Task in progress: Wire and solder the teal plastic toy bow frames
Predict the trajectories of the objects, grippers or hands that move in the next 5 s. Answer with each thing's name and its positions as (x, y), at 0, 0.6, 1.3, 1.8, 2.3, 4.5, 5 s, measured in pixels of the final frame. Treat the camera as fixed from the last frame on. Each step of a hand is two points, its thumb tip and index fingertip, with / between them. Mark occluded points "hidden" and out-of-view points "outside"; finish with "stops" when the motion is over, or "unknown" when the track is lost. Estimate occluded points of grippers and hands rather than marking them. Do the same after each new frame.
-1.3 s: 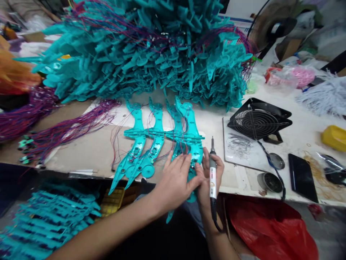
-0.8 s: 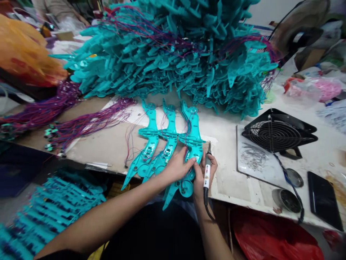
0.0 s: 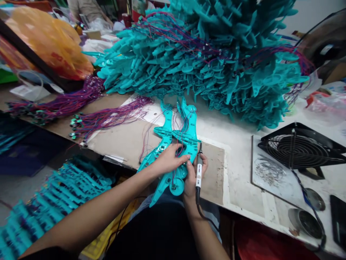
white soldering iron: (199, 173) (179, 160) (180, 159) (176, 164) (170, 170) outside outside
wired teal bow frame: (189, 141) (170, 131) (168, 131) (165, 130) outside hidden hidden
wired teal bow frame: (184, 139) (166, 130) (165, 130) (161, 131) outside hidden hidden
wired teal bow frame: (180, 137) (166, 130) (165, 130) (166, 130) outside hidden hidden
wired teal bow frame: (166, 133) (164, 129) (165, 129) (172, 129) outside hidden hidden
left hand: (189, 155)/(184, 146) (171, 144)/(168, 138) (175, 141)/(176, 143) (168, 151)/(173, 147) outside/(7, 213) outside outside
right hand: (190, 161)/(201, 156) (168, 149)/(181, 141) (168, 149)/(182, 140) unknown

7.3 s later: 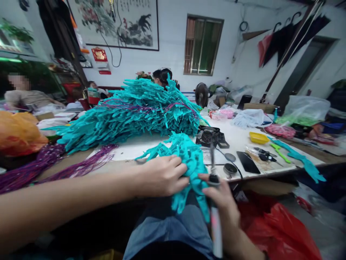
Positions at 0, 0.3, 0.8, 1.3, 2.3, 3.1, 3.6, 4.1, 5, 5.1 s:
white soldering iron: hidden (183, 207) (187, 192) (189, 185) (163, 168) (180, 162) (187, 156) (196, 151) (198, 131) (187, 131)
teal plastic bow frame: (163, 152) (148, 156) (142, 152) (144, 151) (135, 149) (143, 159) stops
teal plastic bow frame: (177, 152) (163, 157) (159, 158) stops
teal plastic bow frame: (187, 154) (177, 157) stops
teal plastic bow frame: (194, 160) (180, 162) (180, 161) (183, 165) (190, 154) stops
red and blue wire pair: hidden hidden hidden hidden hidden hidden (178, 103) (189, 96) (169, 131) (162, 134)
left hand: (185, 179)/(180, 180) (157, 185)/(169, 184) (148, 181)/(153, 170) (174, 169)/(172, 163) (131, 172)/(133, 164) (150, 124)/(151, 124) (174, 107)/(172, 107) (191, 89)/(193, 87) (153, 132)/(158, 128) (147, 143)/(152, 140)

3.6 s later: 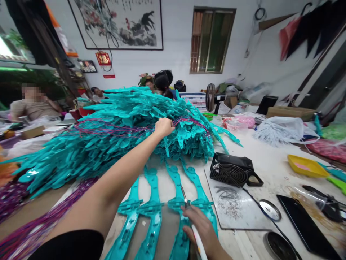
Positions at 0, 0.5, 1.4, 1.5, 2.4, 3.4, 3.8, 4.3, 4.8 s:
white soldering iron: (196, 235) (213, 231) (223, 216) (196, 215) (130, 199) (140, 248) (140, 249) (141, 247) (140, 225)
red and blue wire pair: (181, 121) (197, 113) (158, 204) (143, 210) (94, 219) (110, 190) stops
left hand: (174, 127)/(172, 127) (201, 104)/(204, 99) (121, 215)/(139, 190) (106, 244)/(127, 215) (66, 238)/(81, 235) (115, 222)/(114, 226) stops
right hand: (184, 226)/(183, 214) (200, 216)/(198, 207) (191, 205)/(197, 191) (172, 208)/(177, 194) (118, 196)/(114, 195) (124, 231)/(119, 231) (124, 232)/(119, 231) (125, 230)/(120, 230) (127, 215)/(124, 206)

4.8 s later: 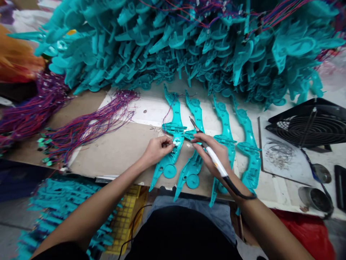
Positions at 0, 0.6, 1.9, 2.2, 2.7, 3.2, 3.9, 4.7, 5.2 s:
white soldering iron: (215, 160) (195, 154) (214, 189) (212, 190) (215, 190) (227, 187) (235, 160) (239, 165) (267, 190)
teal plastic bow frame: (175, 129) (175, 129) (175, 129) (175, 129) (175, 129) (175, 129) (175, 129) (176, 131) (182, 132)
red and blue wire pair: (167, 114) (166, 116) (157, 125) (157, 125) (157, 125) (158, 124) (158, 129) (157, 130) (160, 132)
left hand: (174, 145)/(173, 147) (172, 146)/(172, 137) (168, 152)/(168, 154) (168, 152)/(168, 154) (168, 152)/(168, 155) (168, 152)/(168, 154) (177, 100)/(173, 94) (179, 97)/(171, 91) (160, 152)/(152, 145)
right hand: (195, 146)/(192, 136) (180, 141)/(175, 133) (187, 169)/(181, 166) (186, 169)/(180, 168) (189, 169)/(182, 167) (199, 165)/(193, 160) (218, 144)/(216, 136) (225, 147)/(220, 141) (245, 166)/(244, 156)

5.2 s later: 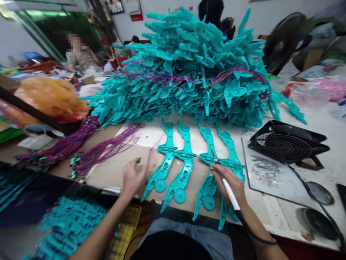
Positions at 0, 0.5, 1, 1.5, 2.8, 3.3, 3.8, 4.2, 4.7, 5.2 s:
white soldering iron: (229, 192) (230, 196) (211, 195) (250, 208) (281, 227) outside outside outside (195, 147) (198, 160)
teal plastic bow frame: (168, 149) (168, 149) (166, 153) (158, 152) stops
red and blue wire pair: hidden hidden hidden hidden outside hidden outside (228, 123) (168, 155) (168, 153)
left hand: (150, 167)/(145, 162) (152, 164)/(150, 169) (157, 180)/(156, 165) (199, 104)/(196, 105) outside unknown
right hand: (212, 172)/(210, 164) (213, 176)/(210, 168) (201, 178)/(197, 172) (236, 185)/(233, 178) (263, 197)/(263, 187) outside unknown

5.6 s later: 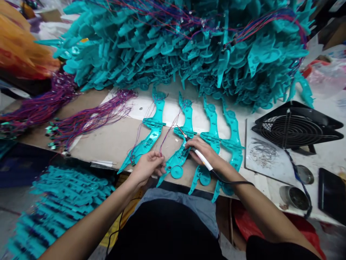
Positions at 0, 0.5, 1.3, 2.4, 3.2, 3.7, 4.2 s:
white soldering iron: (202, 158) (202, 159) (236, 187) (226, 186) (272, 208) (300, 208) (295, 193)
red and blue wire pair: (170, 129) (170, 126) (170, 125) (169, 126) (170, 125) (175, 129) (179, 128)
left hand: (167, 156)/(162, 157) (172, 153)/(172, 150) (184, 149)/(183, 151) (183, 150)/(182, 151) (184, 151)/(183, 149) (187, 165)/(183, 166) (183, 159)/(177, 158)
right hand: (191, 149)/(185, 147) (191, 149)/(185, 148) (209, 163)/(205, 162) (203, 164)/(199, 164) (244, 173)/(240, 170) (280, 176)/(275, 172) (275, 167)/(270, 164)

